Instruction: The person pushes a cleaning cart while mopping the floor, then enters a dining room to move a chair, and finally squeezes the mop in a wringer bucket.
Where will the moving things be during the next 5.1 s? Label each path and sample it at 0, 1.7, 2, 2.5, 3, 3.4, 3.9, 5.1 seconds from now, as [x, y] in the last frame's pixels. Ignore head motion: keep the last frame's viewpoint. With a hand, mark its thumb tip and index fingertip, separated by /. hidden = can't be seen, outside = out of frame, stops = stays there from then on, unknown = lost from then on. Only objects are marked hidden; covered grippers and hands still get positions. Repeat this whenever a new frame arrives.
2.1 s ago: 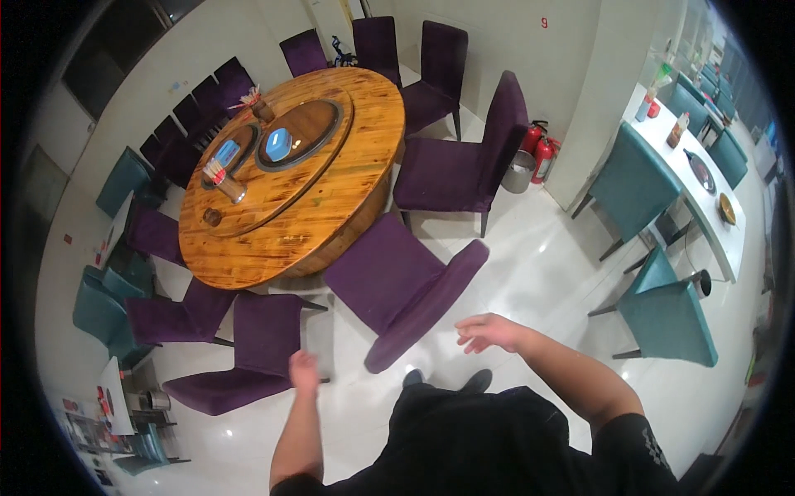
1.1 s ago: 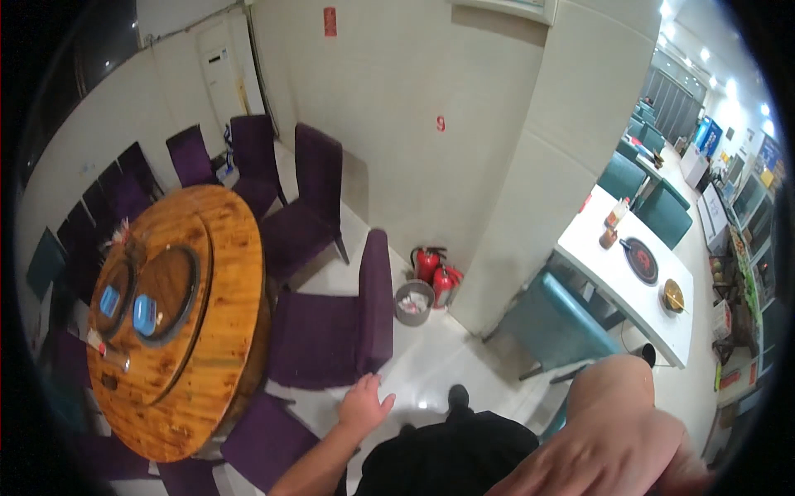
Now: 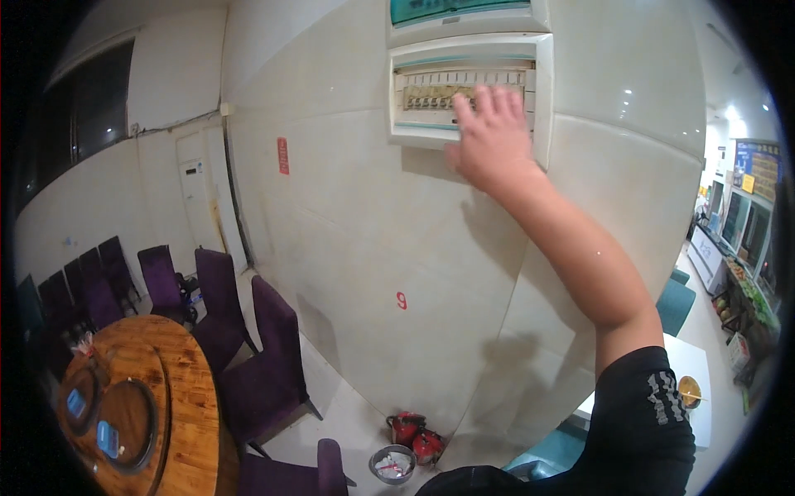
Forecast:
purple dining chair: [302, 476] [302, 476] [302, 476] [302, 476] [302, 476] outside [321, 495] hidden

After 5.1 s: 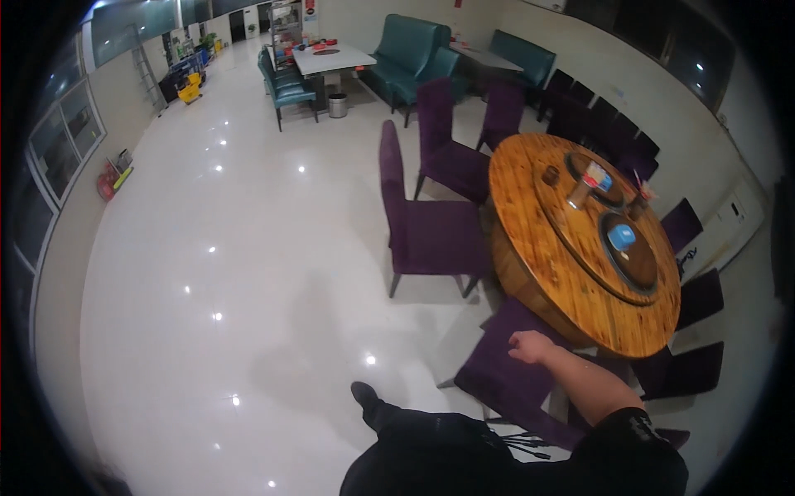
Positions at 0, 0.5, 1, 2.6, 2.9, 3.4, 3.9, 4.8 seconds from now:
left hand: [239, 471]/[238, 463] [159, 237]/[163, 240] [166, 140]/[167, 143] [160, 167]/[161, 170] [161, 164]/[161, 167] [167, 123]/[167, 125] [163, 132]/[161, 134] [178, 105]/[177, 108]
right hand: [511, 354]/[512, 344] [329, 279]/[329, 273] [332, 252]/[342, 255] [221, 116]/[223, 117] [218, 121]/[220, 122] [219, 117]/[220, 119] [208, 98]/[210, 99] [216, 76]/[218, 77]

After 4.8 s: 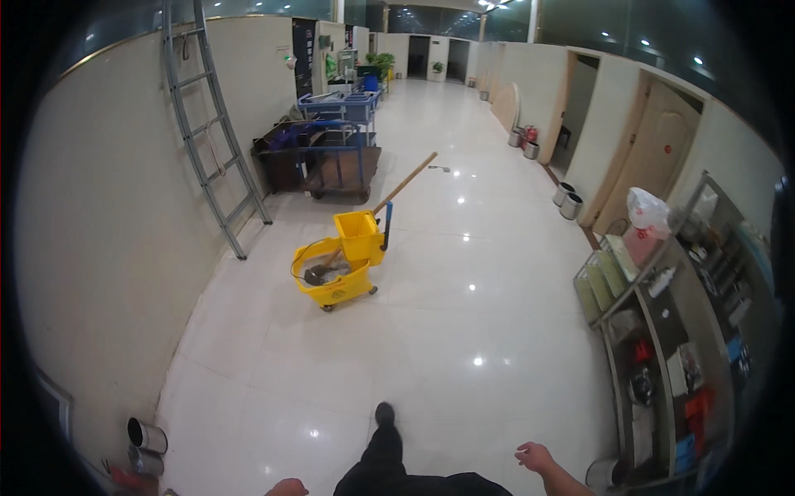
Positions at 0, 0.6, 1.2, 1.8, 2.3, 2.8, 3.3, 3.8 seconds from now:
mop with bamboo handle: [385, 202] [385, 202] [385, 202] [385, 202] [351, 190] [312, 177] [290, 147] [291, 147]
left hand: [306, 486]/[301, 490] [394, 274]/[392, 276] [395, 230]/[385, 229] [399, 242]/[390, 254] [404, 241]/[399, 254] [396, 234]/[400, 239] [389, 232]/[393, 237] [387, 230]/[391, 236]
right hand: [513, 460]/[516, 456] [534, 365]/[534, 365] [487, 218]/[490, 219] [440, 178]/[449, 192] [368, 151]/[366, 153] [315, 168]/[313, 167] [284, 123]/[284, 123] [292, 119]/[290, 119]

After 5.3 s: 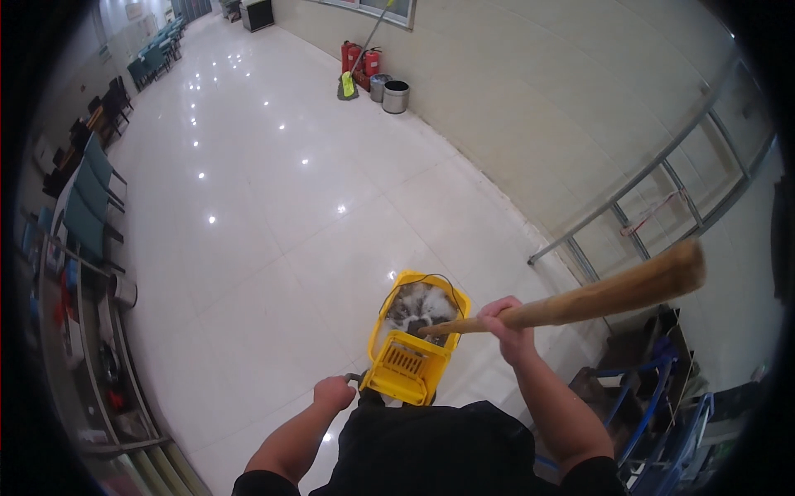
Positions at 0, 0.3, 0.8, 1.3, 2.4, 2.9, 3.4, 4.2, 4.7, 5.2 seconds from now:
mop with bamboo handle: [522, 316] [504, 329] [556, 314] [474, 323] [432, 306] [492, 254] [442, 300] [494, 327] [487, 364] [421, 387]
left hand: [353, 389]/[346, 389] [351, 389]/[344, 388] [347, 388]/[340, 388] [342, 388]/[334, 388] [342, 384]/[330, 384] [352, 380]/[329, 386] [338, 387]/[329, 386] [347, 390]/[339, 389] [349, 394]/[341, 391] [347, 381]/[337, 379]
right hand: [486, 322]/[493, 315] [468, 331]/[476, 326] [539, 311]/[548, 304] [451, 330]/[458, 326] [439, 327]/[444, 313] [487, 294]/[499, 292] [439, 320]/[448, 309] [453, 331]/[464, 328] [449, 356]/[458, 351] [422, 386]/[423, 371]

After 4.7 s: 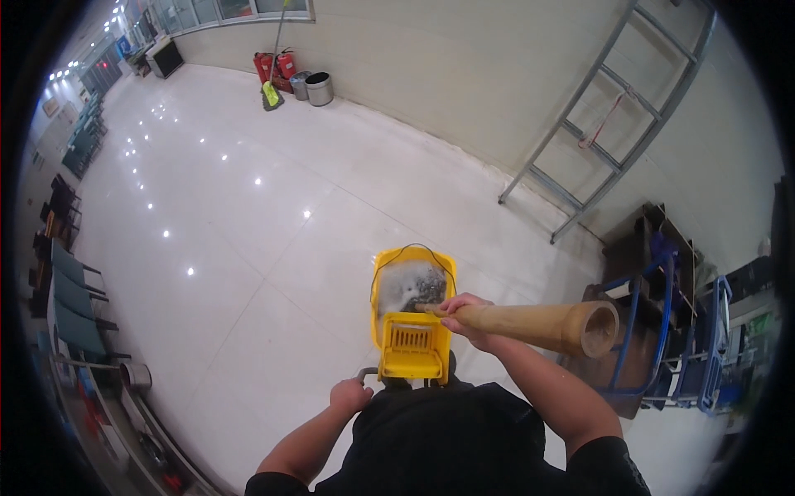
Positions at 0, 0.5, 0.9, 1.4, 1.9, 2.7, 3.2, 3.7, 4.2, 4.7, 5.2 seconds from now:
mop with bamboo handle: [484, 319] [431, 362] [419, 350] [419, 350] [411, 329] [445, 306] stops
grey metal ladder: [609, 118] [609, 118] [609, 118] [609, 118] [609, 118] [609, 118] [609, 118] [639, 52] [696, 56] [721, 94] [725, 90]
left hand: [369, 390]/[361, 389] [363, 378]/[353, 379] [411, 403]/[399, 389] [448, 330]/[434, 338] [380, 336]/[379, 343] [474, 265]/[468, 276] [569, 101]/[558, 97] [607, 53]/[597, 46] [623, 67]/[625, 71] [663, 116]/[659, 108] [674, 115]/[666, 106]
right hand: [443, 323]/[449, 316] [429, 360]/[425, 346] [495, 383]/[484, 354] [580, 335]/[577, 328] [601, 292]/[601, 291] [617, 218]/[616, 217] [680, 120]/[683, 118] [680, 134]/[676, 132] [705, 132]/[700, 125] [722, 165]/[716, 158] [720, 170]/[715, 164]

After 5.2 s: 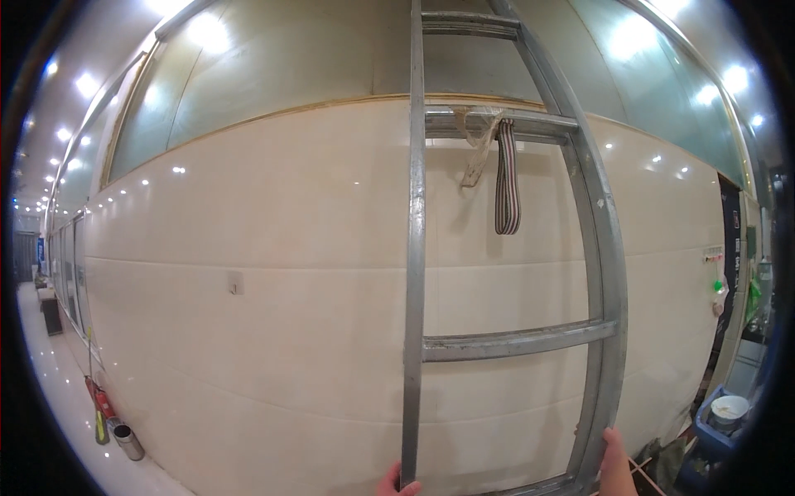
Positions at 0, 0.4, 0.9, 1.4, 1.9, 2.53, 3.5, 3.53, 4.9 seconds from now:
grey metal ladder: [515, 310] [525, 287] [543, 265] [558, 268] outside outside stops
left hand: [420, 481]/[408, 464] [429, 487]/[408, 468] outside/[413, 492] outside unknown
right hand: [605, 430]/[590, 423] [608, 426]/[596, 421] [613, 431]/[613, 421] [610, 469]/[625, 453] outside unknown

